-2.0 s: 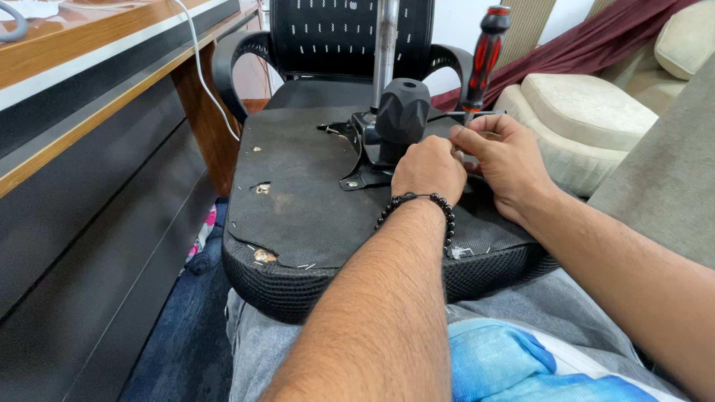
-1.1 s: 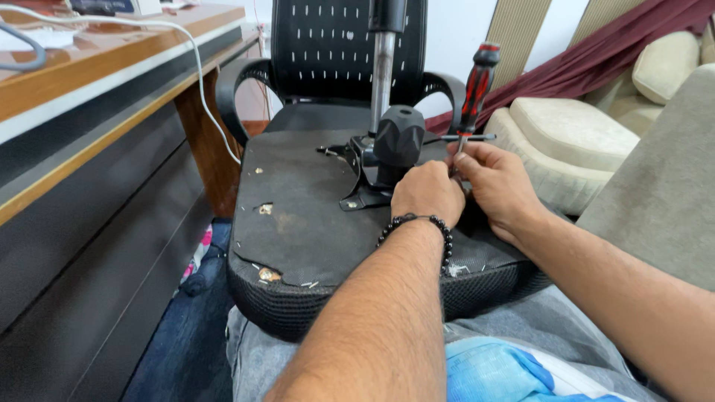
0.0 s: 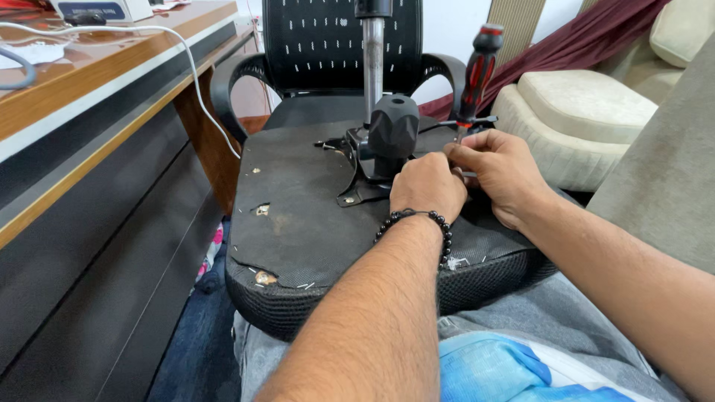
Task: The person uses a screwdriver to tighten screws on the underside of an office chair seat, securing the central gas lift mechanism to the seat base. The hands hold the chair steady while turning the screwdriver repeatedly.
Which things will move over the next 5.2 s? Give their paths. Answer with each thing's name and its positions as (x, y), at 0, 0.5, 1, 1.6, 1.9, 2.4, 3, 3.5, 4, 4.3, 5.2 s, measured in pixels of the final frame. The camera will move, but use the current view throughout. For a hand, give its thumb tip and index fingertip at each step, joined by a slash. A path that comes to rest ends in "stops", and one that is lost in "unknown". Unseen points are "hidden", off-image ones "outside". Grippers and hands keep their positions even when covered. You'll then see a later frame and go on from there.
red and black screwdriver: (470, 98) (466, 97) (479, 98) (474, 99) (462, 98) (464, 99) (474, 99) (468, 103) (448, 102) (452, 105) (480, 108)
right hand: (450, 148)/(457, 149) (448, 144)/(456, 144) (454, 139)/(452, 153) (464, 131)/(459, 134) (457, 138)/(445, 132) (450, 143)/(454, 138) (449, 141)/(454, 139) (446, 143)/(459, 144) (446, 143)/(435, 140) (443, 143)/(448, 147) (448, 136)/(460, 143)

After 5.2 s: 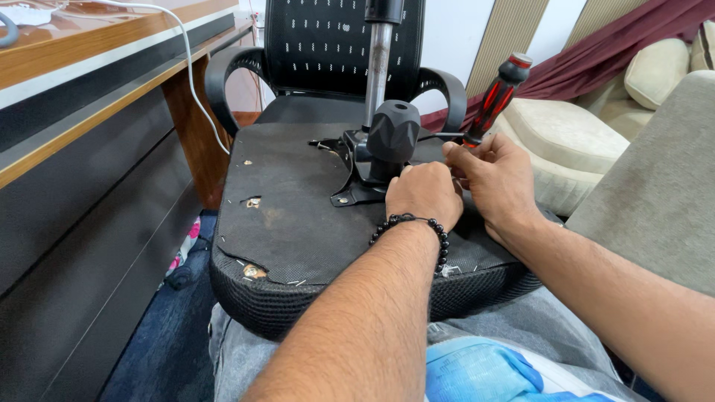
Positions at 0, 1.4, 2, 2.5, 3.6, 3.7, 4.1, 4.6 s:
red and black screwdriver: (483, 122) (471, 136) (459, 128) (449, 119) (456, 150) (462, 152) (469, 154) (473, 151)
black office chair seat with gas lift mechanism: (362, 214) (355, 216) (360, 214) (364, 207) (353, 226) (360, 226) (371, 220) (361, 221)
left hand: (455, 188)/(443, 188) (423, 154)/(359, 157) (422, 147)/(362, 166) (423, 139)/(354, 137) (373, 160)/(332, 130) (372, 160)/(333, 132) (371, 145)/(347, 128) (360, 142)/(334, 142)
right hand: (449, 147)/(459, 154) (452, 141)/(456, 152) (456, 140)/(460, 120) (435, 133)/(452, 140) (440, 166)/(469, 194) (445, 169)/(471, 195) (454, 174)/(468, 197) (456, 171)/(460, 188)

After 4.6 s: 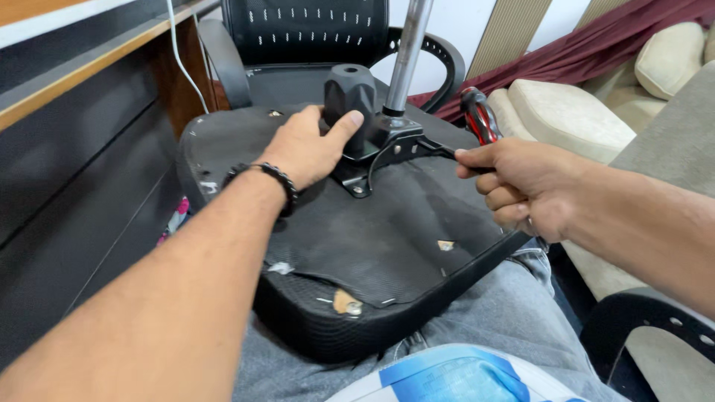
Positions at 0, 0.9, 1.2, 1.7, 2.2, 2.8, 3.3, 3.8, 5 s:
red and black screwdriver: (486, 130) (485, 125) (494, 135) (487, 136) (495, 138) (494, 139) (494, 137) (525, 145) (489, 184)
black office chair seat with gas lift mechanism: (357, 205) (361, 204) (359, 203) (358, 201) (359, 204) (358, 204) (360, 206) (363, 211) (376, 213)
left hand: (358, 117)/(330, 116) (357, 114)/(328, 113) (358, 117)/(327, 118) (354, 117)/(324, 119) (354, 119)/(326, 121) (354, 115)/(323, 118) (354, 117)/(324, 119) (374, 130)/(327, 121) (377, 126)/(346, 119)
right hand: (465, 152)/(469, 171) (457, 151)/(445, 168) (461, 158)/(448, 172) (458, 158)/(447, 171) (465, 159)/(452, 172) (463, 155)/(450, 166) (465, 154)/(453, 167) (494, 162)/(482, 176) (439, 143)/(450, 155)

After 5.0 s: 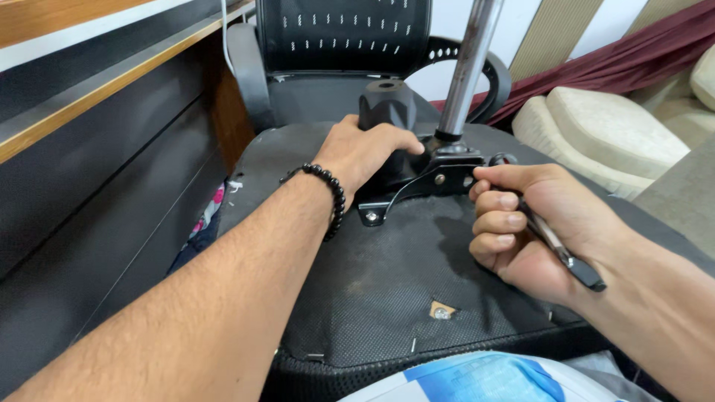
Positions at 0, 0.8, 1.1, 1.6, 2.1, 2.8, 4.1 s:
red and black screwdriver: (530, 216) (641, 108) (631, 153) (591, 181) (558, 141) (569, 149) (575, 151)
black office chair seat with gas lift mechanism: (408, 232) (409, 230) (414, 231) (425, 230) stops
left hand: (417, 145)/(383, 133) (411, 96)/(367, 97) (460, 173)/(451, 155) (441, 180)/(439, 160) (455, 187)/(451, 180) (455, 172)/(442, 159) (466, 174)/(453, 156)
right hand: (479, 168)/(491, 182) (639, 60)/(582, 124) (604, 131)/(593, 146) (534, 181)/(548, 159) (501, 150)/(509, 159) (515, 131)/(506, 148) (632, 109)/(603, 122)

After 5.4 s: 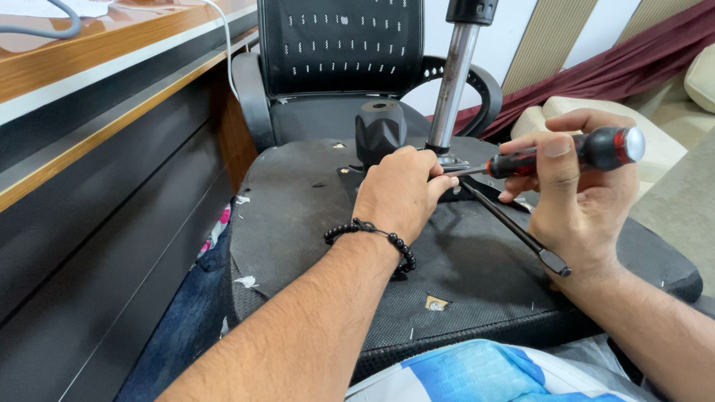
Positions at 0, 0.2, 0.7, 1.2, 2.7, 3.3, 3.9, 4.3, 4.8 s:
red and black screwdriver: (531, 161) (530, 159) (526, 169) (539, 168) (539, 144) (532, 145) (522, 148) (515, 155) (511, 152)
left hand: (456, 179)/(436, 183) (457, 179)/(438, 180) (454, 180)/(443, 177) (443, 191)/(439, 155) (450, 185)/(438, 179) (442, 183)/(438, 179) (466, 191)/(451, 177) (460, 196)/(449, 199) (461, 196)/(448, 203)
right hand: (551, 142)/(557, 130) (561, 137)/(564, 129) (569, 141)/(569, 131) (579, 121)/(544, 161) (532, 140)/(574, 114) (514, 150)/(531, 115) (487, 164)/(501, 152) (508, 148)/(556, 99) (532, 152)/(570, 96)

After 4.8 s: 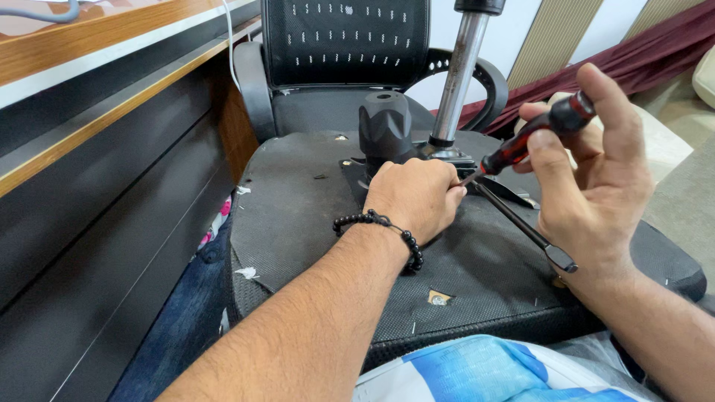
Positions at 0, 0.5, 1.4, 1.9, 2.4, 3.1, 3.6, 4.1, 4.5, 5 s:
red and black screwdriver: (520, 146) (527, 148) (532, 152) (519, 158) (520, 156) (515, 157) (513, 160) (530, 162) (528, 162) (517, 161)
left hand: (465, 191)/(452, 198) (469, 189)/(457, 196) (472, 196)/(468, 187) (467, 184)/(463, 186) (468, 187)/(463, 187) (466, 184)/(464, 180) (479, 196)/(475, 187) (498, 195)/(479, 188) (501, 194)/(476, 197) (500, 197)/(470, 202)
right hand: (541, 146)/(582, 88) (515, 155)/(518, 138) (497, 165)/(516, 130) (479, 175)/(493, 155) (483, 164)/(513, 156) (483, 177)/(487, 147) (510, 170)/(506, 134) (484, 165)/(519, 153) (490, 171)/(522, 157) (509, 173)/(506, 133)

